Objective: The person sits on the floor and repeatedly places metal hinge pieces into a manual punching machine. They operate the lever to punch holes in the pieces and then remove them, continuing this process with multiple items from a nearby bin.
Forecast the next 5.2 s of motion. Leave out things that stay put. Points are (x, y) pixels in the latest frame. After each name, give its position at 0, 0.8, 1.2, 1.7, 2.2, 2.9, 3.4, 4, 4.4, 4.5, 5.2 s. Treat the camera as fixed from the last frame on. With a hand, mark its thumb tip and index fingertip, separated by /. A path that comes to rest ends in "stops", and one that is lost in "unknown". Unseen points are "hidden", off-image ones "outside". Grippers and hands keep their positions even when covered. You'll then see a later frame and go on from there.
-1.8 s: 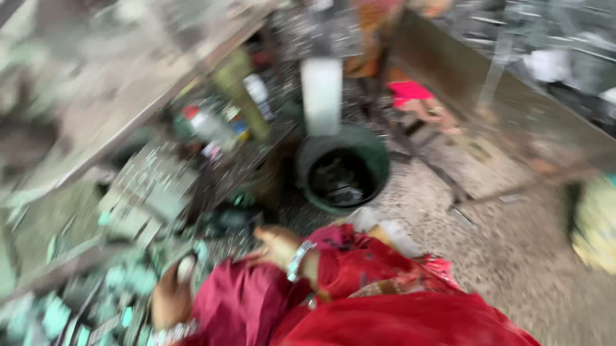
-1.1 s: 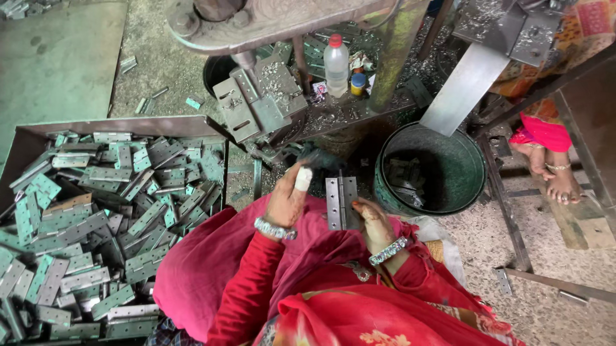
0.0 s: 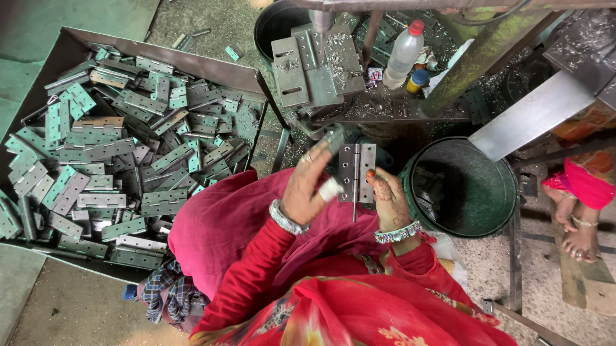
steel butt hinge: (356, 173) (355, 166) (354, 166) (358, 156) (351, 148) (313, 91) (314, 86) (312, 85) (306, 87) (307, 75) (305, 75)
bent machine lever with dark grip: hidden hidden hidden hidden hidden (345, 148) (354, 166) (351, 161) (349, 169) (350, 160) (353, 166)
left hand: (340, 184)/(333, 144) (354, 221)/(336, 152) (352, 216)/(336, 158) (349, 205)/(333, 156) (342, 189)/(348, 157) (325, 114)/(318, 111) (328, 103)/(318, 97) (323, 111)/(317, 107) (322, 110)/(315, 106) (323, 104)/(316, 98) (321, 100)/(313, 94)
right hand: (375, 176)/(366, 177) (374, 174)/(368, 165) (370, 174)/(362, 170) (370, 169)/(371, 162) (360, 160)/(350, 161) (351, 159)/(361, 143) (351, 176)/(369, 157) stops

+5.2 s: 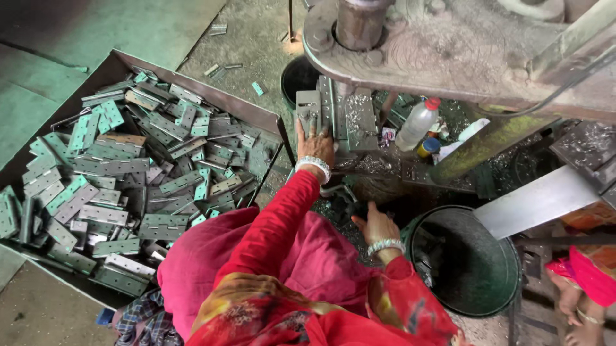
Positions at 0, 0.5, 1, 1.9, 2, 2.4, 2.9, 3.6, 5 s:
steel butt hinge: (325, 117) (329, 107) (325, 103) stops
steel butt hinge: hidden hidden hidden hidden hidden hidden hidden (224, 126) (324, 132)
bent machine lever with dark grip: (356, 210) (359, 205) (364, 197) (344, 185) (344, 185) (344, 185) (344, 185) (344, 185) (354, 210)
left hand: (337, 143)/(329, 135) (334, 134)/(330, 127) (313, 141)/(306, 126) (254, 161)/(247, 153) (251, 159)/(244, 153) (230, 143)/(232, 143) (243, 162)/(242, 155) (236, 130)/(231, 130) (329, 148)/(326, 142)
right hand: (354, 216)/(372, 206) (356, 217)/(374, 206) (361, 200)/(374, 188) (352, 167)/(361, 162) (352, 169)/(361, 164) (350, 167)/(359, 161) (348, 166)/(356, 167) (355, 166)/(364, 168) (350, 214)/(369, 206)

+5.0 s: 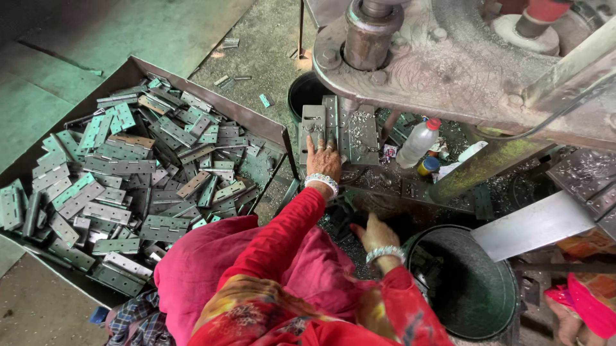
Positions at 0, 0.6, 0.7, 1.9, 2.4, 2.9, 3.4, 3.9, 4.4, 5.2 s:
steel butt hinge: (332, 142) (334, 121) (332, 116) (338, 132) (331, 156) (333, 137) (335, 130) (333, 125) (331, 123) (324, 113)
left hand: (336, 158)/(333, 152) (341, 145)/(333, 139) (340, 143)/(333, 133) (351, 145)/(347, 141) (349, 171)/(335, 160) (344, 154)/(331, 145) (333, 152)/(324, 148) (330, 144)/(322, 137) (333, 148)/(325, 139) (307, 156)/(303, 141)
right hand: (352, 223)/(371, 217) (352, 220)/(371, 215) (351, 223)/(371, 216) (354, 215)/(368, 198) (352, 218)/(368, 202) (348, 226)/(367, 211) (340, 232)/(358, 226) (341, 228)/(359, 223) (343, 232)/(360, 225) (348, 228)/(366, 217)

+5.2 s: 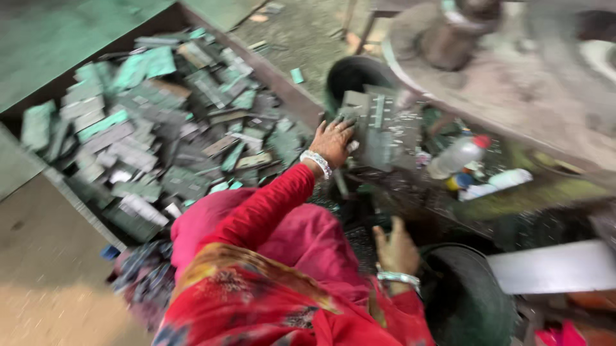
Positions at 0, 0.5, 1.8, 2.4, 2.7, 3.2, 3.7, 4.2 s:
steel butt hinge: hidden hidden (360, 122) (380, 133) (383, 126) (382, 123) (383, 117) (384, 110)
bent machine lever with dark grip: (382, 219) (388, 188) (388, 188) (385, 199) (381, 222) (380, 219) (379, 220) (384, 201)
left hand: (351, 143)/(349, 126) (263, 140)/(264, 121) (356, 129)/(355, 113) (387, 148)/(375, 136) (378, 151)/(372, 138) (379, 149)/(375, 135) (376, 139)/(372, 130) (375, 139)/(372, 124)
right hand: (376, 226)/(395, 218) (394, 191)/(410, 192) (385, 177)/(399, 177) (376, 208)/(404, 186) (366, 225)/(386, 221) (368, 222)/(386, 220) (368, 221)/(388, 222) (375, 207)/(395, 202)

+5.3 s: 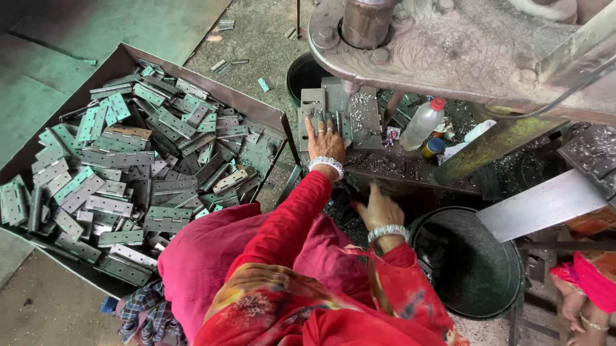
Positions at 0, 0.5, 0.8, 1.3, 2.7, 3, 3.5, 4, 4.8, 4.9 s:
steel butt hinge: (334, 127) (335, 113) (332, 114) (332, 100) (340, 100) (340, 100) (340, 100) (340, 100) hidden hidden
steel butt hinge: hidden hidden hidden hidden (204, 138) (224, 123) (341, 144) (338, 123) (337, 113) (335, 110)
bent machine lever with dark grip: (358, 197) (363, 201) (361, 204) (361, 199) (348, 179) (348, 179) (348, 179) (362, 216) (363, 214) (362, 221)
left hand: (344, 136)/(334, 123) (345, 130)/(336, 123) (337, 135)/(334, 132) (337, 130)/(333, 122) (214, 150)/(210, 146) (234, 125)/(224, 125) (347, 159)/(343, 144) (346, 141)/(337, 137) (344, 135)/(336, 126) (343, 134)/(336, 123)
right hand: (353, 204)/(373, 191) (356, 212)/(376, 203) (354, 212)/(374, 205) (356, 211)/(376, 204) (353, 164)/(363, 163) (356, 167)/(366, 168) (359, 173)/(370, 170) (352, 217)/(373, 207) (356, 219)/(378, 209) (356, 220)/(378, 210)

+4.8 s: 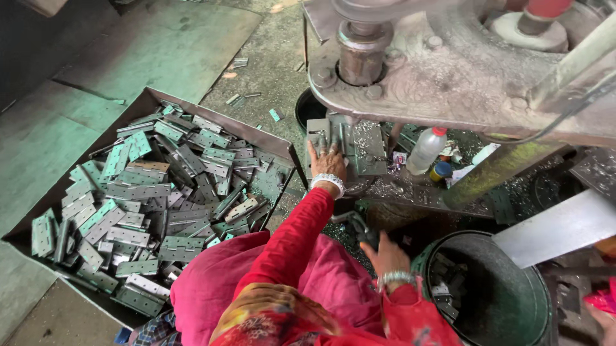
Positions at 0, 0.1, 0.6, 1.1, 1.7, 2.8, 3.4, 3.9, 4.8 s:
steel butt hinge: (338, 139) (336, 136) (334, 132) (339, 167) (338, 157) (335, 152) (335, 147) (333, 132) (335, 131)
bent machine lever with dark grip: (369, 237) (367, 245) (367, 243) (354, 209) (354, 209) (365, 226) (366, 226) (361, 220) (371, 234)
left hand: (345, 160)/(338, 151) (344, 159)/(338, 149) (343, 154)/(336, 145) (343, 175)/(344, 163) (342, 175)/(338, 165) (343, 172)/(336, 166) (342, 168)/(338, 161) (342, 155)/(334, 149) (319, 166)/(317, 157)
right hand: (361, 243)/(383, 232) (361, 243)/(383, 233) (356, 245)/(377, 237) (360, 198)/(371, 194) (356, 202)/(370, 194) (356, 237)/(377, 224) (360, 240)/(381, 230) (358, 234)/(378, 227) (363, 236)/(382, 227)

